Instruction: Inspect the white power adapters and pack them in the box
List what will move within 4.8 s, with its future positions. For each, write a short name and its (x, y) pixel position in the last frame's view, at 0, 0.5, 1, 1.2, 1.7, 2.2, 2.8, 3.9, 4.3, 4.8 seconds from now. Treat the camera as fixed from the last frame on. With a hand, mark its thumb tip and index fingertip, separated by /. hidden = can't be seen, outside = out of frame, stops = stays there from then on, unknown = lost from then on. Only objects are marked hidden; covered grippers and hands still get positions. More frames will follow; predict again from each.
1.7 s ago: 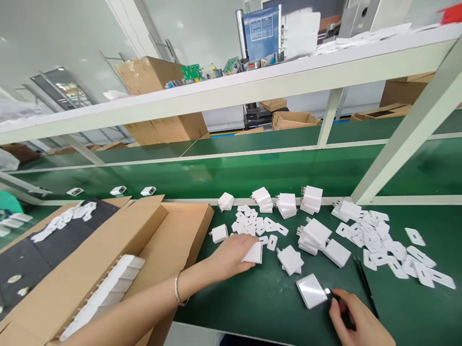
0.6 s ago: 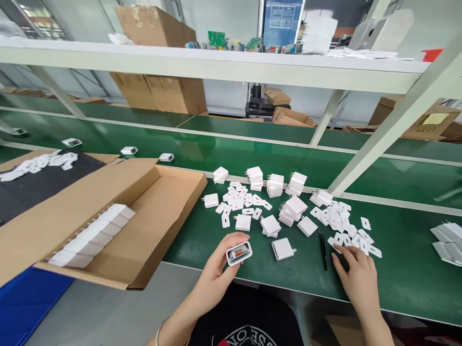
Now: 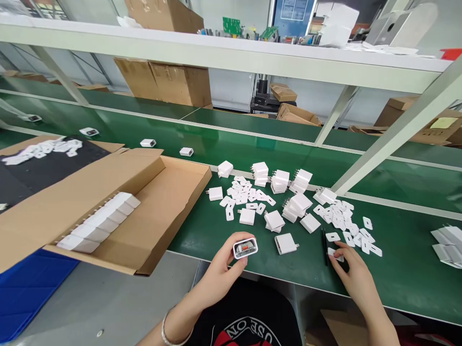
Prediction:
white power adapter: (245, 248) (250, 251) (257, 257) (266, 262) (261, 261) (263, 255) (264, 257) (261, 255) (263, 252) (258, 258)
white slotted cover plate: (335, 253) (347, 254) (333, 262) (279, 268) (259, 267) (260, 263) (260, 263) (258, 260) (260, 258) (254, 263)
left hand: (246, 255)/(253, 240) (240, 249)/(258, 245) (244, 248)/(263, 255) (252, 258)/(270, 258) (253, 260)/(267, 256) (255, 257)/(266, 251) (259, 257)/(269, 254) (257, 253)/(267, 254) (255, 252)/(266, 251) (250, 254)/(261, 256)
right hand: (332, 254)/(335, 258) (350, 260)/(348, 255) (332, 261)/(330, 255) (282, 263)/(279, 264) (266, 257)/(264, 247) (266, 254)/(260, 252) (275, 250)/(260, 254) (265, 252)/(258, 253) (268, 247)/(258, 250) (262, 261)/(259, 254)

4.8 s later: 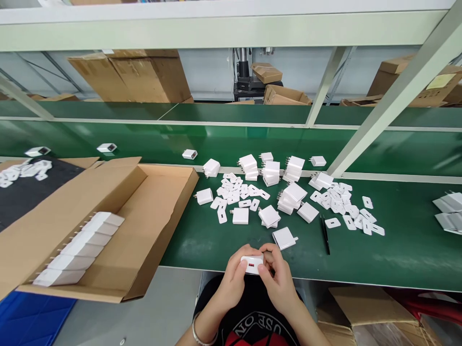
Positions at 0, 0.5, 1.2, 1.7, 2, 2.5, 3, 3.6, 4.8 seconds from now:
white power adapter: (252, 263) (205, 233) (100, 197) (109, 208) (97, 212) stops
white power adapter: (204, 197) (204, 197) (204, 197) (204, 197) (204, 197) (211, 192) (212, 227) (228, 255) (247, 253)
white slotted cover plate: (332, 223) (332, 223) (331, 221) (330, 230) (331, 231) (333, 232) (338, 233) (283, 260) (242, 266)
left hand: (245, 257)/(259, 255) (197, 229)/(215, 226) (123, 194)/(120, 190) (127, 202)/(124, 200) (185, 192)/(183, 181) (212, 201)/(216, 186) (227, 234)/(229, 215) (241, 270)/(246, 240) (245, 264)/(254, 233)
right hand: (259, 262)/(257, 254) (318, 244)/(320, 234) (328, 223)/(331, 216) (323, 227)/(329, 228) (328, 226)/(332, 231) (329, 229)/(334, 230) (334, 231)/(339, 231) (291, 257)/(289, 250) (254, 250)/(246, 239)

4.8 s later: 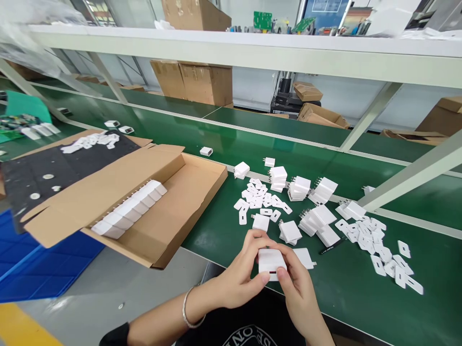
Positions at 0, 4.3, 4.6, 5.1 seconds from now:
white power adapter: (271, 263) (283, 274) (269, 256) (263, 258)
white slotted cover plate: (273, 274) (284, 279) (268, 258) (262, 262)
left hand: (270, 274)/(280, 246) (268, 275)/(277, 254) (265, 250)/(274, 245) (260, 251)/(266, 255)
right hand: (277, 263)/(268, 249) (295, 273)/(285, 262) (275, 251)/(267, 245) (264, 256)/(263, 252)

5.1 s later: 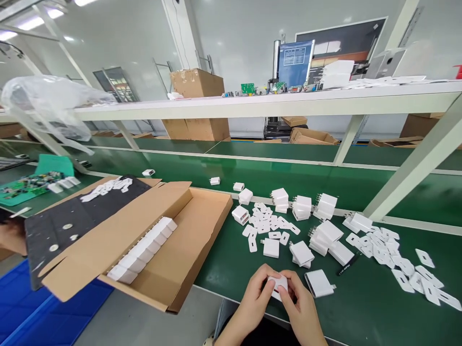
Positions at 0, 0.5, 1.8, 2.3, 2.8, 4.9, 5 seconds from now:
white power adapter: (278, 285) (277, 285) (276, 292) (277, 282) (201, 243) (174, 221) (174, 221)
left hand: (273, 278)/(281, 282) (270, 275)/(281, 277) (272, 279)/(281, 285) (264, 269)/(276, 267) (203, 244)/(204, 235) unknown
right hand: (279, 283)/(277, 279) (281, 281)/(277, 280) (277, 286)/(275, 287) (276, 292)/(277, 269) (273, 291)/(274, 267) (408, 296)/(401, 295) (410, 298)/(402, 294)

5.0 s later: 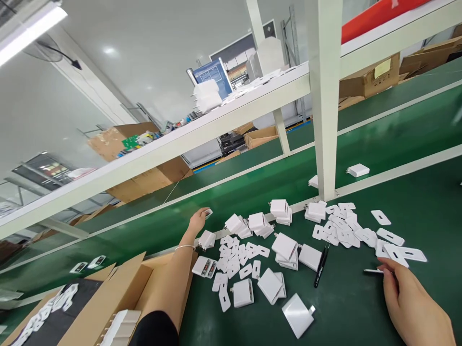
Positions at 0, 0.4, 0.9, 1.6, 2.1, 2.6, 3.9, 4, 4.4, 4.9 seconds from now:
white power adapter: hidden (207, 239) (189, 319) outside (260, 342) (263, 342) outside stops
white slotted cover plate: (373, 271) (378, 277) (375, 275) outside (260, 342) outside outside outside stops
right hand: (382, 271)/(379, 265) (386, 270)/(376, 262) (374, 279)/(373, 267) outside/(258, 338) (277, 334)/(264, 302) (265, 330)/(260, 312) (249, 339)/(251, 328) (246, 343)/(250, 327) (250, 335)/(250, 323) (250, 333)/(252, 322)

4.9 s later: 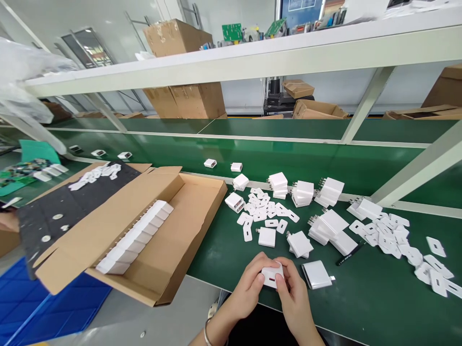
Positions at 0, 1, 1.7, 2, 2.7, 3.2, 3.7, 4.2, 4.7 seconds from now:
white power adapter: (272, 276) (271, 276) (271, 281) (270, 281) (261, 272) (172, 197) (168, 201) (170, 206) (170, 206)
left hand: (266, 271)/(280, 269) (264, 269)/(278, 269) (264, 274)/(278, 275) (262, 273)/(277, 271) (250, 268)/(258, 253) (180, 196)/(178, 192) (172, 198)/(169, 195) (253, 234)/(258, 217) (267, 244)/(273, 229)
right hand: (276, 270)/(272, 264) (272, 275)/(271, 265) (273, 278)/(270, 271) (268, 279)/(270, 270) (267, 279)/(267, 251) (268, 273)/(262, 270) (268, 276)/(262, 276) (379, 265)/(377, 252) (383, 264)/(387, 256)

